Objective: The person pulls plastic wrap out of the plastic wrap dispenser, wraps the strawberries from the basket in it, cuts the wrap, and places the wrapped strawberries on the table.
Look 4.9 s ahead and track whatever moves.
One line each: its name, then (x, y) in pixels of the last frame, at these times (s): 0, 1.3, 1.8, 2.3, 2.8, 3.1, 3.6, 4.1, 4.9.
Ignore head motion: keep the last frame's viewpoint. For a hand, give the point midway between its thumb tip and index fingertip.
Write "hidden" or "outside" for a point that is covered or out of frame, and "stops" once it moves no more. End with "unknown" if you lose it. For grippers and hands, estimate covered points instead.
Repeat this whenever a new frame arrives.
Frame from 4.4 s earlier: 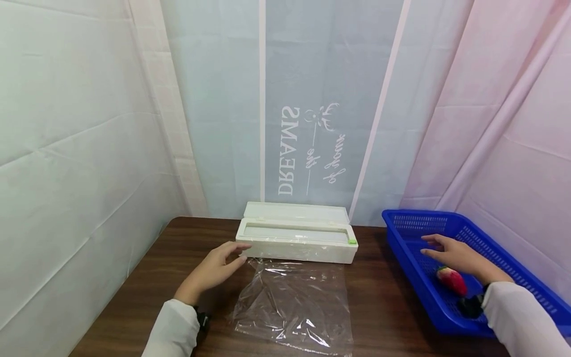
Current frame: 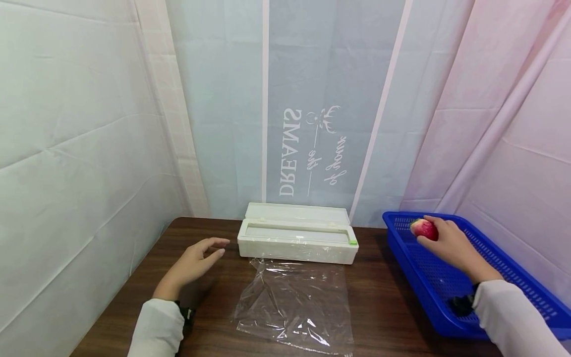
red strawberry: (425, 230) (364, 246) (342, 257) (323, 268) (312, 279) (306, 282) (299, 289) (294, 305) (292, 315)
left hand: (229, 247) (240, 247) (255, 252) (276, 261) (293, 273) (297, 280) (296, 290) (292, 307) (288, 318)
right hand: (428, 229) (363, 246) (342, 257) (322, 272) (313, 280) (310, 287) (305, 294) (301, 310) (298, 320)

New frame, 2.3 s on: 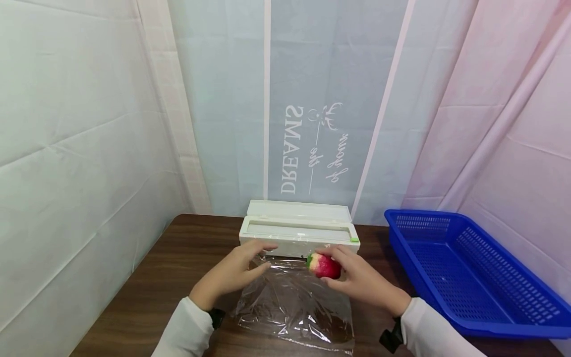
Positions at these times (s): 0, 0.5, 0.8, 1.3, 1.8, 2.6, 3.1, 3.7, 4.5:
red strawberry: (325, 266) (314, 276) (308, 280) (300, 286) (296, 302) (293, 312) stops
left hand: (277, 258) (294, 271) (299, 277) (298, 287) (293, 304) (289, 315) (289, 315) (288, 311) (267, 316)
right hand: (323, 269) (315, 278) (312, 284) (307, 291) (303, 307) (300, 317) (299, 318) (305, 314) (323, 345)

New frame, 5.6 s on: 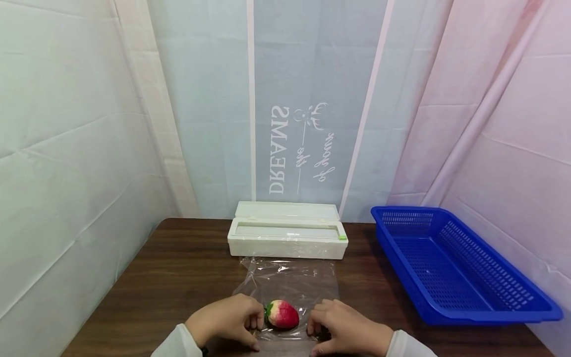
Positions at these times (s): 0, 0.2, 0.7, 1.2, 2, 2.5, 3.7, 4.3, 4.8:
red strawberry: (282, 314) (282, 314) (282, 314) (284, 314) (287, 316) (286, 309) (287, 305) (288, 301) (286, 296)
clear plastic wrap sheet: (289, 295) (289, 294) (288, 295) (289, 292) (288, 291) (288, 287) (287, 279) stops
left hand: (262, 342) (261, 341) (262, 334) (270, 314) (274, 310) (269, 305) (288, 301) (288, 299) (285, 293)
right hand: (315, 349) (314, 347) (316, 341) (307, 318) (309, 312) (309, 309) (292, 306) (295, 306) (294, 300)

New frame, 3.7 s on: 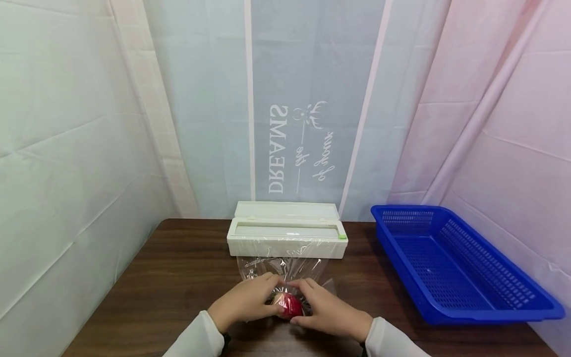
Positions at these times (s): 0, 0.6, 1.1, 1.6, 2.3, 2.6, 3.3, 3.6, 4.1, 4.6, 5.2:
red strawberry: (287, 305) (288, 302) (286, 296) (285, 293) (285, 288) (285, 285) (286, 282) (286, 279) (289, 276) stops
clear plastic wrap sheet: (287, 280) (288, 280) (287, 277) (285, 274) (282, 271) (283, 269) stops
left hand: (288, 302) (289, 300) (286, 293) (281, 294) (272, 282) (281, 287) (286, 285) (287, 281) (287, 278) stops
right hand: (292, 307) (295, 307) (294, 300) (288, 299) (291, 291) (291, 289) (293, 283) (296, 282) (300, 280) (293, 276) (289, 274)

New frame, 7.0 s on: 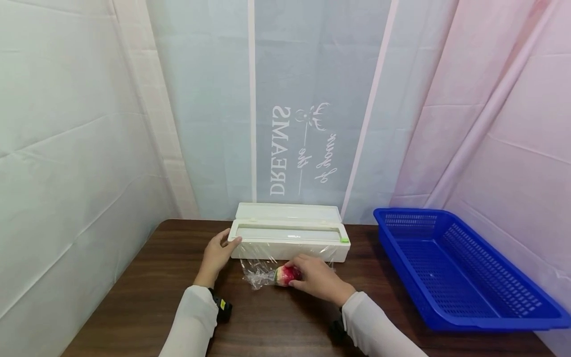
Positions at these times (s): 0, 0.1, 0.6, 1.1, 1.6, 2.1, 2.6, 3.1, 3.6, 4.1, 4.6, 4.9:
green slide cutter: (344, 240) (344, 240) (344, 240) (344, 240) (345, 239) (342, 239) (342, 240) (342, 242) (339, 242) (337, 241) (330, 240) (328, 240)
right hand: (292, 277) (292, 278) (299, 265) (335, 237) (342, 241) (342, 245) (343, 245) (344, 246) (342, 246) (341, 246) stops

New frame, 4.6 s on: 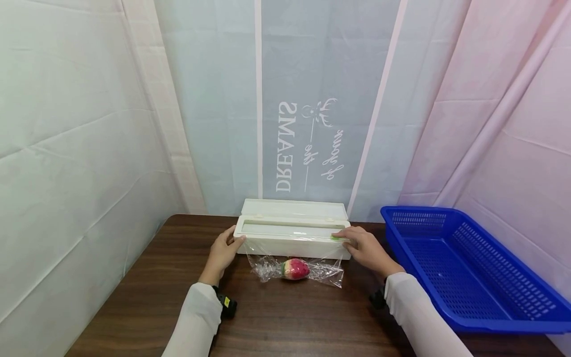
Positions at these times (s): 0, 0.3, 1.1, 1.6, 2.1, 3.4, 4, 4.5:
green slide cutter: (335, 237) (333, 237) (332, 237) (332, 236) (331, 237) (321, 235) (317, 236) (315, 236)
right hand: (344, 242) (343, 242) (333, 239) (333, 243) (332, 242) (328, 242) (326, 241) (321, 242)

